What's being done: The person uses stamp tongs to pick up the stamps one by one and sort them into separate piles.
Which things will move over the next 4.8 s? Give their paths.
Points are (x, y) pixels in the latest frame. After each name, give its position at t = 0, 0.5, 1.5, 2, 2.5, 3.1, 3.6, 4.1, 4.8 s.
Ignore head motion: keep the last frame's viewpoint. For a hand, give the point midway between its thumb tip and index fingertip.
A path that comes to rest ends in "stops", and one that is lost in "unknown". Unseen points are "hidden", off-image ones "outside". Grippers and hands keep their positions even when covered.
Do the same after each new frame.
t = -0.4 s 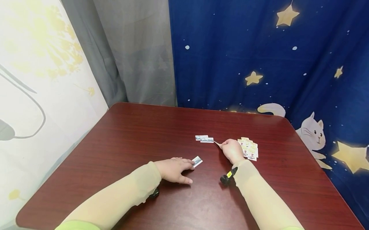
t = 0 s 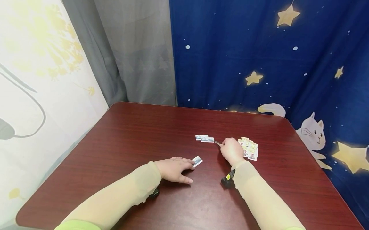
metal stamp tongs: (219, 144) (219, 146) (209, 159) (210, 160) (212, 161) (212, 162) (212, 162) (213, 162) (214, 149)
blue-and-white landscape stamp: (197, 162) (197, 162) (197, 161) (197, 161) (197, 160) (198, 160) (199, 158) (199, 157) (201, 145)
right hand: (219, 146) (219, 149) (209, 161) (211, 163) (212, 164) (212, 165) (212, 164) (212, 164) (213, 152)

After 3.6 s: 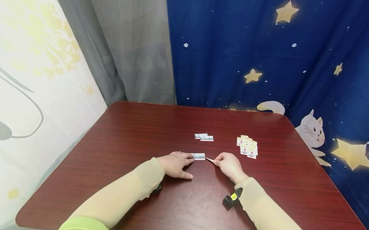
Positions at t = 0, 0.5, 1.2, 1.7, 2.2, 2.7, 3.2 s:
metal stamp tongs: (212, 160) (212, 161) (213, 148) (209, 144) (212, 143) (230, 139) (263, 147)
blue-and-white landscape stamp: (198, 157) (198, 156) (200, 144) (197, 139) stops
left hand: (190, 169) (191, 168) (191, 172) (189, 173) (187, 171) (178, 165) (159, 155)
right hand: (212, 163) (212, 163) (212, 151) (209, 146) (211, 144) (231, 142) (262, 151)

